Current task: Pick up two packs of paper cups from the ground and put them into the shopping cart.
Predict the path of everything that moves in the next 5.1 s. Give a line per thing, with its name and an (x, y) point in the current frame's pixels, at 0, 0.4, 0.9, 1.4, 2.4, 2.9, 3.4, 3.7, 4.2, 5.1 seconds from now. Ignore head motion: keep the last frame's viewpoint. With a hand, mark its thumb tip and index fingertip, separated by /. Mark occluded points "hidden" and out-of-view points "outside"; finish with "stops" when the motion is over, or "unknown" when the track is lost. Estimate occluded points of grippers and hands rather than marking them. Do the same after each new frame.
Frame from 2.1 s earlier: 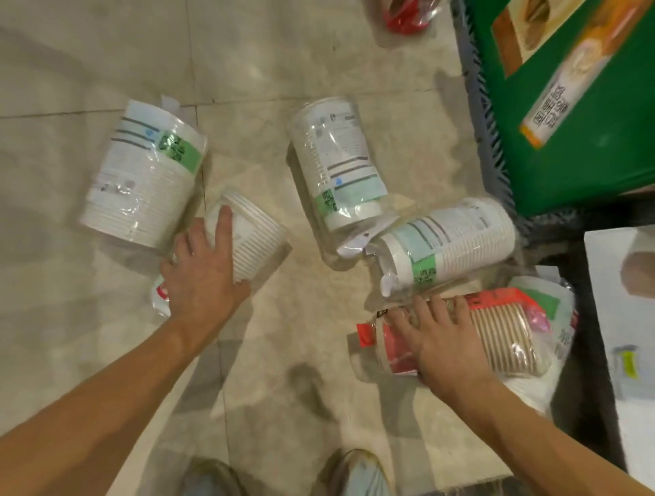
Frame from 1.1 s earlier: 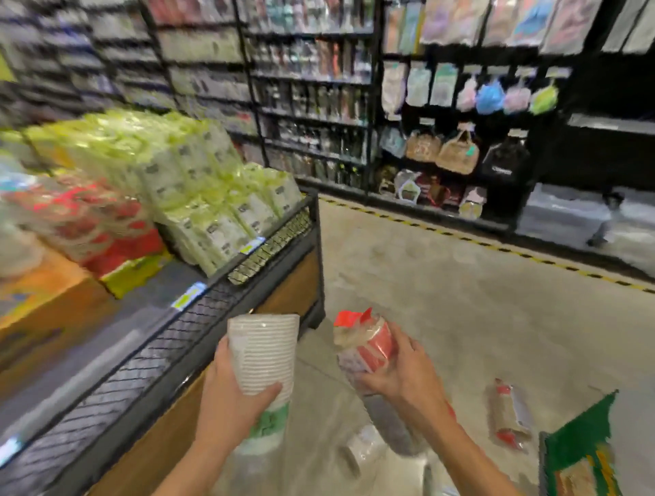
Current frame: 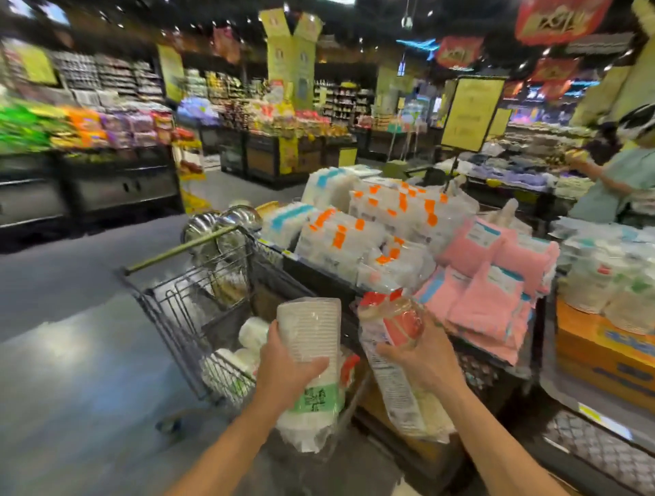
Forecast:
white paper cup pack with green band: (308, 368) (250, 344) (243, 308) (232, 318) (252, 338) stops
brown paper cup pack with red label: (401, 366) (323, 323) (295, 283) (270, 295) (271, 308) stops
left hand: (326, 360)/(283, 322) (263, 333)/(226, 310) (256, 294)/(219, 290) (239, 300)/(205, 310) (254, 295)/(245, 290) (314, 262)/(314, 254) (438, 324)/(445, 318) (509, 468)/(541, 466) outside unknown
right hand: (370, 347)/(402, 311) (291, 309)/(321, 278) (276, 270)/(288, 255) (244, 281)/(262, 272) (267, 282)/(273, 276) (334, 267)/(343, 265) (477, 354)/(495, 356) outside unknown

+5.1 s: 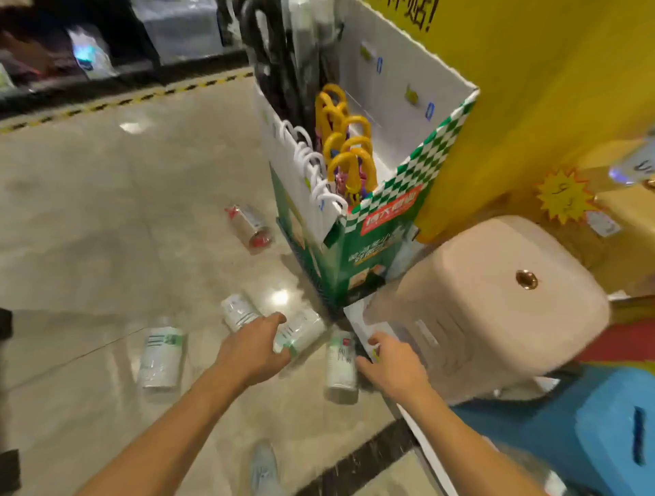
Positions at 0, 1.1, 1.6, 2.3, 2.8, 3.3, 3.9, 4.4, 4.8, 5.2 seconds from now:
white paper cup pack with green band: (300, 332) (293, 343) (121, 325) hidden hidden hidden hidden hidden hidden hidden
white paper cup pack with green top label: (342, 366) (326, 368) (222, 298) hidden hidden hidden hidden hidden hidden hidden
left hand: (294, 347)/(286, 317) (303, 346)/(287, 312) (139, 321)/(62, 259) unknown
right hand: (358, 358)/(367, 345) (313, 358)/(343, 335) (182, 294)/(239, 221) unknown

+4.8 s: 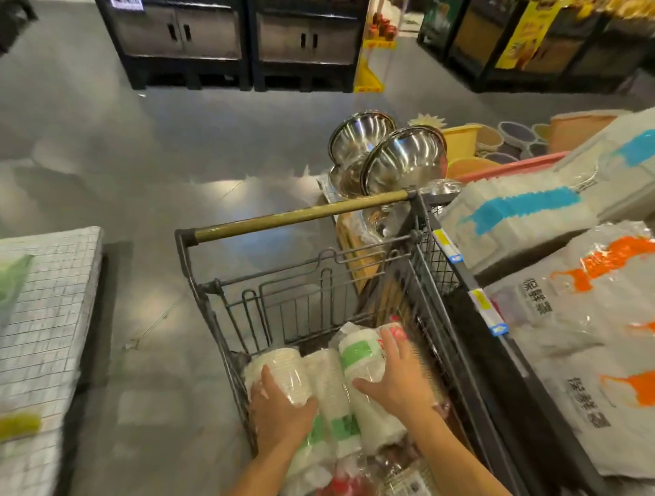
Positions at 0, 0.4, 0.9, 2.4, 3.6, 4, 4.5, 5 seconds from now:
left hand: (313, 396)/(258, 365) (424, 399)/(403, 345) outside unknown
right hand: (351, 381)/(383, 328) (441, 398)/(471, 360) unknown

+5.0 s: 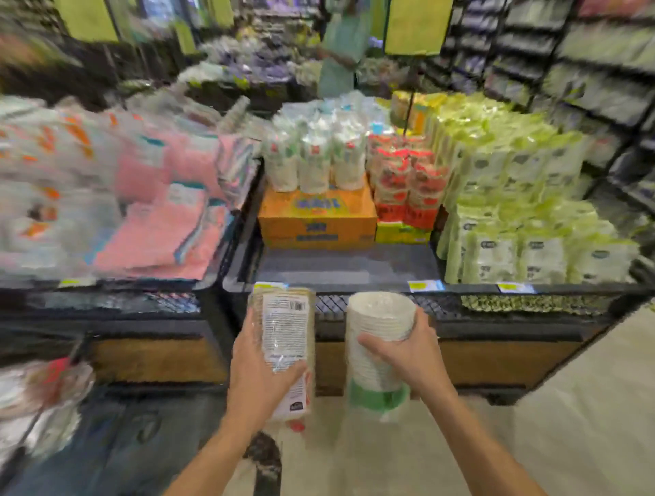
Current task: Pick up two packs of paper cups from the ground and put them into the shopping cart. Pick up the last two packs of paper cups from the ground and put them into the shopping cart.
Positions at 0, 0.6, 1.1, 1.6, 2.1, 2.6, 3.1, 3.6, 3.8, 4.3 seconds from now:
brown paper cup pack with red label: (285, 353) outside outside outside outside outside stops
white paper cup pack with green band: (379, 353) (20, 338) outside outside outside outside stops
left hand: (308, 365)/(257, 306) outside outside outside outside outside outside (37, 305)/(65, 287) (106, 357)/(136, 334) outside
right hand: (359, 341)/(400, 307) outside/(41, 263) outside outside outside outside outside (91, 305)/(122, 292) (158, 381)/(194, 374) outside

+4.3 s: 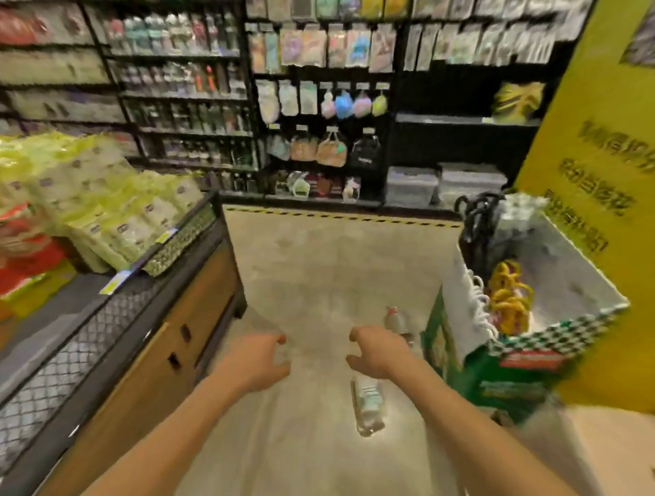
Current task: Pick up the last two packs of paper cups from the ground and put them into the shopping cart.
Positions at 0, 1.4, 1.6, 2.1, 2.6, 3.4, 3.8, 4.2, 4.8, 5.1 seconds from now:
brown paper cup pack with red label: (399, 324) (399, 324) (399, 324) (399, 324) (400, 327) (389, 315) (389, 268) (320, 282) (239, 397) outside
white paper cup pack with green band: (368, 403) (368, 403) (368, 403) (368, 403) (368, 403) (373, 342) (331, 301) (229, 316) (114, 424) outside
left hand: (291, 359)/(286, 335) (371, 236)/(383, 233) (378, 231)/(388, 231) (398, 266)/(408, 271) (397, 325)/(413, 326) (388, 304)/(416, 309) (372, 250)/(407, 236) (298, 252)/(351, 274) (202, 351)/(235, 477) (95, 493)/outside
right hand: (347, 355)/(354, 336) (395, 265)/(405, 271) (398, 261)/(409, 268) (383, 299)/(394, 311) (362, 362)/(384, 363) (379, 314)/(394, 339) (343, 253)/(329, 263) (250, 249)/(199, 257) (143, 351)/(24, 363) (40, 455)/outside

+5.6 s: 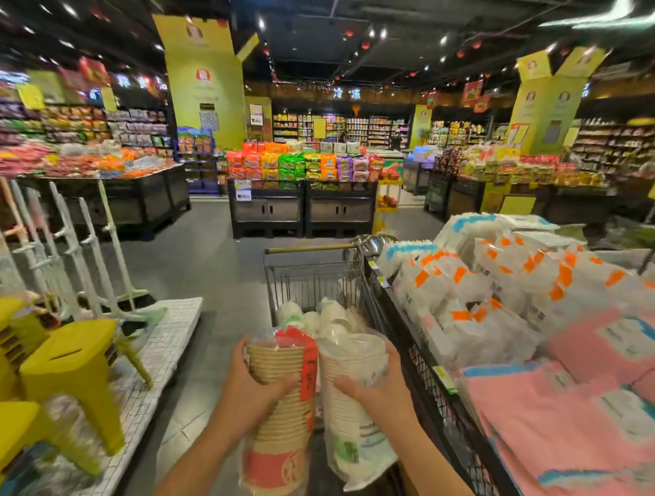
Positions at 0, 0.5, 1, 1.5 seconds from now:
brown paper cup pack with red label: (278, 411) (290, 314) (301, 294) (318, 290)
white paper cup pack with green band: (356, 407) (342, 327) (353, 300) (351, 302)
left hand: (302, 386)/(259, 338) (304, 298)/(276, 283) (310, 279)/(289, 275) (321, 273)/(300, 277)
right hand: (333, 386)/(373, 336) (326, 301)/(349, 280) (338, 277)/(357, 270) (340, 279)/(361, 278)

